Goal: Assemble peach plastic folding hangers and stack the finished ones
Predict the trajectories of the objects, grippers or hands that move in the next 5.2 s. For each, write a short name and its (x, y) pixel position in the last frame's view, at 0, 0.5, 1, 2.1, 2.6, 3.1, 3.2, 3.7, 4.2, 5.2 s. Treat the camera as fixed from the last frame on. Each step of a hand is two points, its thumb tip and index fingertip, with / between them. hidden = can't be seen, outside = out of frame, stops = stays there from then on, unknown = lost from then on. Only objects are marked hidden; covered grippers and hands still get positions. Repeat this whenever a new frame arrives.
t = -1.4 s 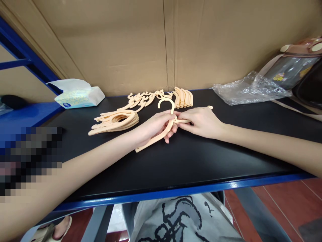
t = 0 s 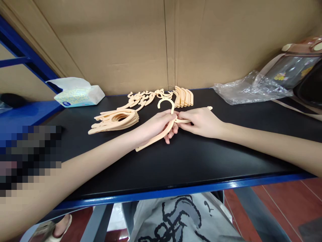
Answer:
left hand: (178, 116)/(179, 120) (178, 117)/(179, 120) (179, 116)/(181, 120) (177, 117)/(172, 131) (174, 115)/(172, 122) (175, 117)/(178, 121) stops

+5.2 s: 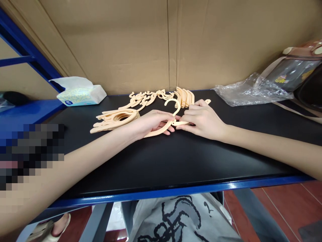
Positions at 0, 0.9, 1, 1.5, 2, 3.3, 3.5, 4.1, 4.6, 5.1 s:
left hand: (177, 119)/(181, 121) (175, 119)/(181, 121) (175, 119)/(181, 121) (177, 119)/(182, 122) (176, 119)/(182, 123) (177, 120)/(181, 124) (178, 121)/(180, 125) (179, 123)/(179, 128) stops
right hand: (178, 127)/(183, 125) (178, 125)/(190, 128) (178, 125)/(191, 128) (179, 125)/(188, 127) (179, 127)/(185, 125) (179, 128)/(180, 125) (179, 129)/(180, 125) (178, 129)/(181, 124) stops

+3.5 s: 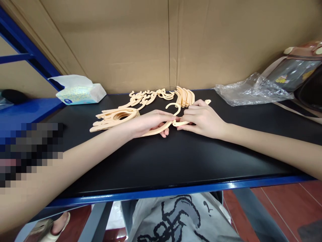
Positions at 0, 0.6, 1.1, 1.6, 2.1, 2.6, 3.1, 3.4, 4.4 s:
left hand: (178, 120)/(180, 125) (180, 122)/(179, 127) (180, 121)/(177, 128) (180, 122)/(177, 129) (183, 121)/(173, 131) (182, 123)/(179, 133) (180, 125)/(179, 132) stops

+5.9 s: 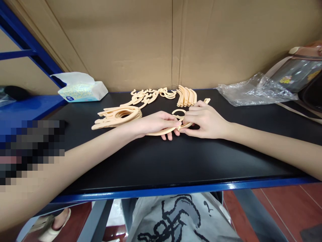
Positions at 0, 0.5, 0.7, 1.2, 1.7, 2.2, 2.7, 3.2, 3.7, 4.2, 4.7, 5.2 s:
left hand: (188, 124)/(180, 133) (189, 125)/(180, 133) (188, 127)/(179, 133) (187, 127)/(179, 133) (188, 127)/(179, 133) (187, 123)/(179, 130) (187, 122)/(180, 130) (186, 122)/(180, 130) (182, 122)/(180, 130) stops
right hand: (181, 130)/(187, 127) (180, 130)/(187, 127) (180, 130)/(187, 127) (180, 132)/(186, 127) (180, 131)/(188, 128) (182, 130)/(180, 128) stops

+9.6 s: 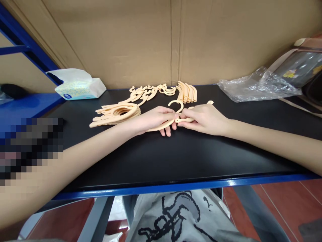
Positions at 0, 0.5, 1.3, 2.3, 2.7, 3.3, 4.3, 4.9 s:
left hand: (181, 118)/(180, 124) (183, 117)/(180, 126) (183, 118)/(180, 128) (183, 121)/(181, 130) (185, 121)/(181, 131) (182, 118)/(181, 128) (182, 116)/(181, 126) (183, 116)/(181, 126)

